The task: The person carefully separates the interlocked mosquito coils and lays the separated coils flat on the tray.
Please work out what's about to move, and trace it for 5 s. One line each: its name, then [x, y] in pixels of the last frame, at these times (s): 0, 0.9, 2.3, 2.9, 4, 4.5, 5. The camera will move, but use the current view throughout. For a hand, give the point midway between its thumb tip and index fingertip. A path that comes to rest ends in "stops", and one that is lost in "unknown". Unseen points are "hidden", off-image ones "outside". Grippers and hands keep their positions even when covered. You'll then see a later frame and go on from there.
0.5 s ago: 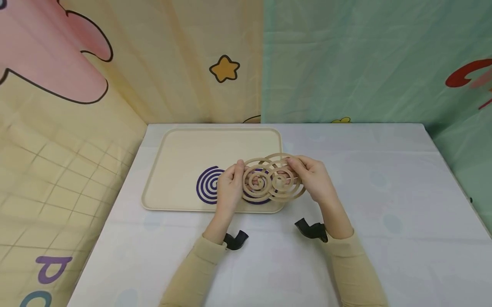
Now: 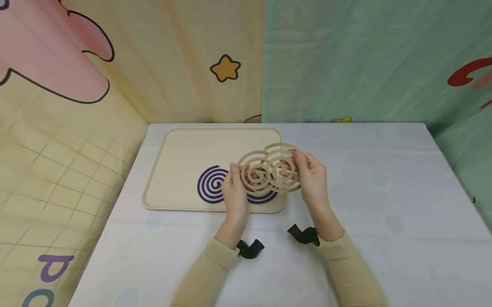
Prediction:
beige spiral mosquito coil: [256, 172] [260, 184] [249, 170] [236, 164] [222, 149] stops
beige spiral mosquito coil: [281, 168] [288, 186] [285, 162] [289, 158] [267, 148] stops
left hand: [239, 164] [253, 165] [229, 159] [213, 155] [205, 139] [206, 141] [229, 162]
right hand: [292, 151] [281, 163] [302, 146] [306, 148] [275, 137] stops

